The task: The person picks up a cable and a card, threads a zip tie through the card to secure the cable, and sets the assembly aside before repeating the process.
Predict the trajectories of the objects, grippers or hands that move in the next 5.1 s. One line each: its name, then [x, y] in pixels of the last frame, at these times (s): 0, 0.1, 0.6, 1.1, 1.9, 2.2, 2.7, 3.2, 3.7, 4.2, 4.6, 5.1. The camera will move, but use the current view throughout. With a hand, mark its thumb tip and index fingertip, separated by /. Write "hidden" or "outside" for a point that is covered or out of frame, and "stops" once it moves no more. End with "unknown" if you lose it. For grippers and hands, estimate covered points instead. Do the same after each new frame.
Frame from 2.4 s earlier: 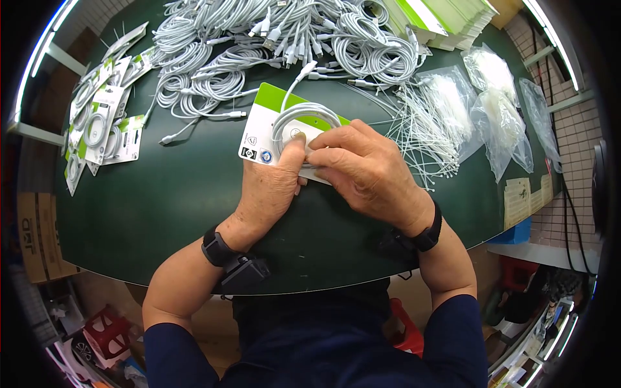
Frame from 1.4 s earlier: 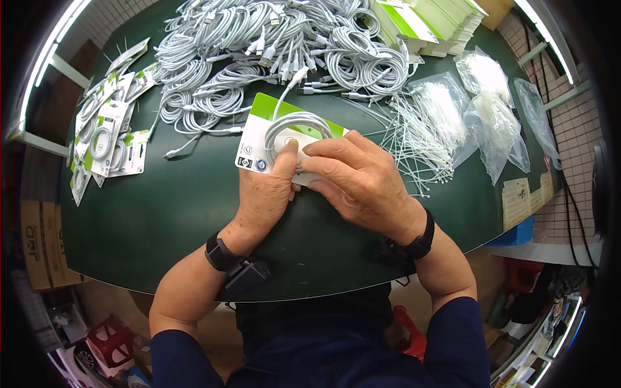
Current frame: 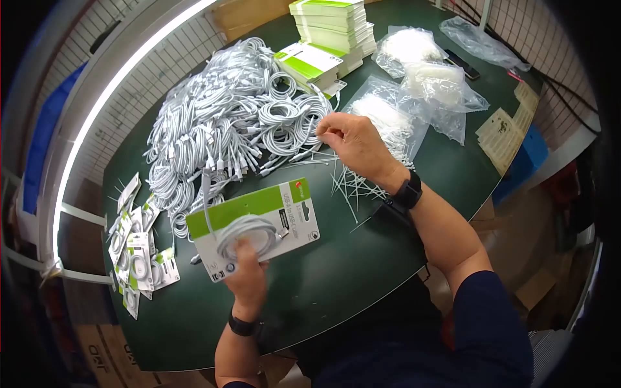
green and white packaging card: [256, 228] [264, 238] [318, 279] [322, 288] [327, 294] [331, 295] [332, 300] [332, 300] [332, 300] [330, 296] [283, 257] [252, 215]
coiled white USB cable: [246, 238] [264, 249] [331, 293] [366, 315] [372, 320] [369, 320] [368, 320] [367, 320] [368, 321] [370, 315] [298, 274] [250, 221]
white zip tie: hidden hidden [315, 155] [299, 207] [288, 195] [302, 222] [319, 261] [322, 264] [319, 254] [319, 274] [289, 218] [281, 237]
left hand: [240, 236]/[234, 228] [259, 250]/[254, 240] [310, 283]/[305, 265] [306, 292]/[306, 275] [309, 296]/[312, 279] [316, 298]/[317, 284] [315, 300]/[319, 289] [315, 301]/[320, 288] [317, 303]/[318, 287] [320, 297]/[320, 283] [297, 270]/[287, 253] [241, 221]/[238, 214]
right hand: [321, 138]/[321, 136] [324, 130]/[321, 127] [313, 142]/[306, 135] [301, 198]/[287, 197] [296, 198]/[294, 197] [298, 233]/[287, 230] [310, 273]/[302, 268] [313, 277]/[304, 269] [309, 276]/[305, 267] [320, 285]/[306, 279] [290, 200]/[285, 180] [282, 253]/[266, 254]

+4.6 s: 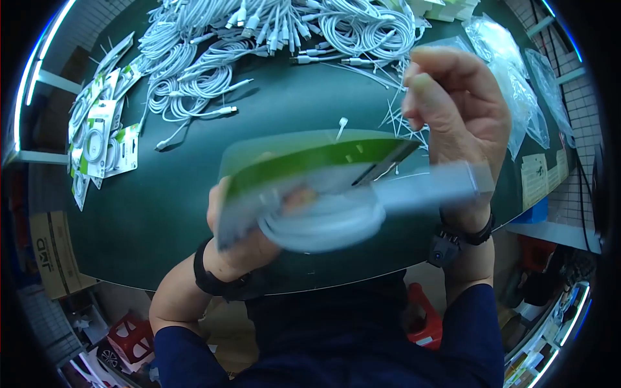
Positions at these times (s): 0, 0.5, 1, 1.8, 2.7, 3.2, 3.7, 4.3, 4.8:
green and white packaging card: [306, 184] [290, 100] [286, 99] [279, 109] [281, 102] [279, 101] [291, 113] stops
coiled white USB cable: [320, 218] [281, 109] [287, 110] [294, 113] [288, 111] [285, 110] [300, 108] [303, 114] [303, 120]
white zip tie: [341, 130] [319, 153] [295, 178] [308, 172] [291, 197] [293, 204] [319, 128] [303, 143] [302, 165]
left hand: [318, 211]/[319, 183] [268, 102]/[264, 92] [277, 111]/[271, 98] [280, 123]/[274, 106] [265, 116]/[265, 96] [272, 119]/[273, 98] [285, 127]/[281, 104] [289, 125]/[282, 101] [286, 129]/[277, 105]
right hand: [397, 105]/[403, 70] [313, 179]/[294, 175] [305, 180]/[297, 177] [299, 159]/[296, 153] [288, 194]/[283, 190] [285, 199]/[289, 197] [312, 148]/[323, 129] [325, 161]/[299, 151] [324, 168]/[309, 165]

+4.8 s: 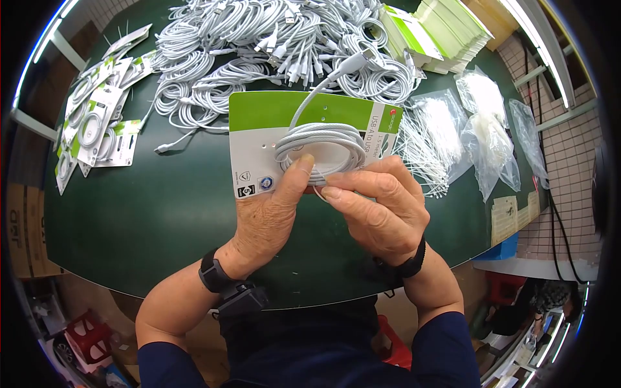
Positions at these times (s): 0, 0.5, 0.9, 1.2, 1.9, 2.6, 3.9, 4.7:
green and white packaging card: [312, 142] [313, 140] [313, 139] [317, 144] [318, 149] [346, 196] [343, 187] [309, 141]
coiled white USB cable: [319, 152] [322, 153] [320, 152] [326, 154] [318, 152] [342, 209] [338, 199] [305, 155]
white zip tie: [316, 191] [317, 195] [317, 197] [321, 197] [318, 197] [330, 229] hidden hidden
left hand: [306, 158]/[297, 135] [305, 159]/[301, 142] [306, 161]/[303, 141] [313, 167]/[314, 154] [308, 169]/[310, 154] [317, 217]/[320, 203] [335, 204]/[335, 175] [303, 162]/[293, 141]
right hand: [331, 196]/[327, 192] [327, 192]/[327, 188] [327, 191]/[325, 190] [330, 181]/[325, 180] [329, 188]/[325, 179] [350, 186]/[344, 189] [342, 185]/[338, 176] [378, 125]/[368, 115]

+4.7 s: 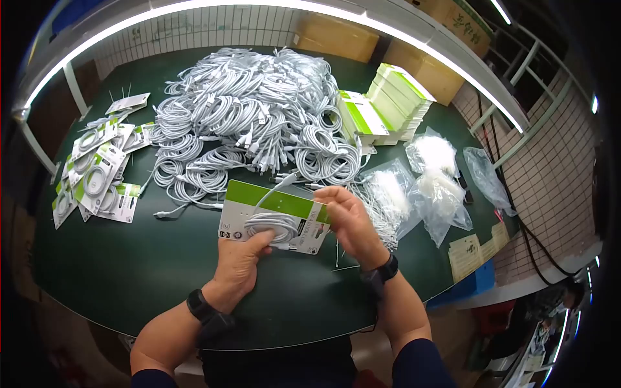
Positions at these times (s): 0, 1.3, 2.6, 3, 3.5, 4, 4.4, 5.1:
green and white packaging card: [276, 217] [281, 238] [279, 244] [277, 245] [279, 245] [285, 240] [302, 248] [304, 259]
coiled white USB cable: [273, 227] [280, 243] [276, 250] [276, 251] [278, 249] [283, 245] [291, 253] [292, 262]
white zip tie: hidden hidden [277, 228] [278, 228] [281, 227] [286, 223] [294, 230] [292, 240]
left hand: [271, 232]/[264, 217] [272, 238]/[276, 225] [260, 244]/[264, 239] [259, 247]/[265, 239] [262, 244]/[267, 238] [265, 241]/[271, 235] [272, 247]/[276, 245] [274, 256]/[275, 256]
right hand: [323, 203]/[317, 195] [297, 232]/[299, 221] [295, 243]/[294, 233] [293, 245]/[292, 236] [295, 240]/[299, 235] [300, 236]/[306, 233] [346, 198]/[348, 188] [335, 241]/[342, 239]

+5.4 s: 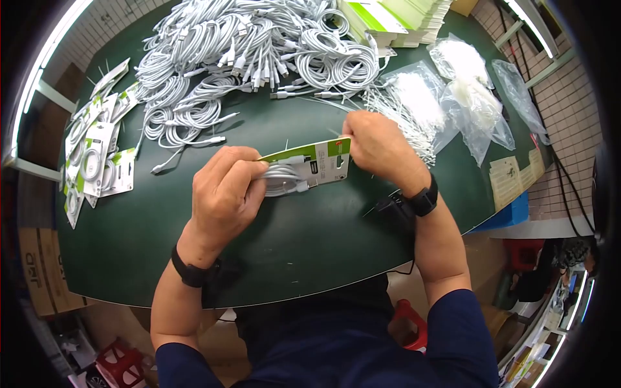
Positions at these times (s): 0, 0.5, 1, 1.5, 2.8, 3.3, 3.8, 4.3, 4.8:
green and white packaging card: [296, 168] [307, 179] [321, 199] [323, 202] [328, 197] stops
coiled white USB cable: [279, 178] [294, 186] [311, 204] [313, 204] [318, 202] stops
white zip tie: [287, 145] [293, 155] [308, 171] [308, 175] hidden hidden hidden hidden hidden
white zip tie: [336, 134] [365, 117] [342, 103] [319, 122] [307, 145] [307, 139] [309, 143] [308, 156] [310, 183]
left hand: [257, 175]/[258, 169] [267, 181]/[269, 178] [286, 199]/[288, 200] [289, 201]/[291, 202] [296, 200]/[297, 196] stops
right hand: [347, 139]/[352, 135] [363, 98]/[359, 92] [335, 117]/[330, 121] [317, 136]/[316, 146] [301, 157]/[305, 159] [303, 166]/[305, 167] [300, 160]/[304, 164] [301, 166]/[304, 176] [305, 155]/[297, 174]

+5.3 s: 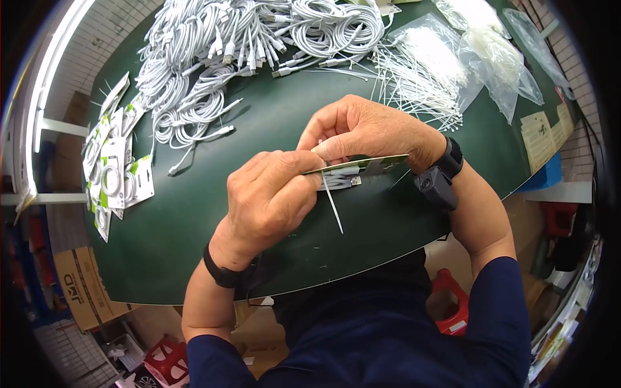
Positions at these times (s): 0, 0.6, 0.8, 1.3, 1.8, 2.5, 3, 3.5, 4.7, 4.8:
green and white packaging card: [343, 173] [311, 171] [306, 176] [306, 178] [319, 189] [319, 194] [319, 193] [312, 189] [297, 185] [297, 185]
coiled white USB cable: [335, 179] [300, 180] [298, 183] [303, 179] [315, 187] [319, 191] [319, 190] [311, 188] [293, 191] [292, 191]
white zip tie: [330, 197] [286, 128] [288, 128] [283, 143] [298, 144] [292, 149] [293, 143] [296, 169] [291, 173] [292, 173]
left hand: [308, 178]/[308, 181] [284, 170]/[283, 159] [282, 171]/[282, 160] [285, 169]/[286, 157] [297, 174]/[298, 165] [300, 180]/[303, 168] [300, 179]/[303, 168] [300, 175]/[304, 160] [275, 179]/[285, 161] [273, 181]/[285, 162]
right hand: [313, 156]/[307, 162] [311, 131]/[304, 105] [311, 157]/[291, 129] [316, 155]/[287, 142] [303, 153]/[301, 145] [299, 145]/[296, 142] [294, 143]/[293, 138] [310, 165]/[288, 162] [307, 185]/[294, 190] [312, 183]/[290, 189]

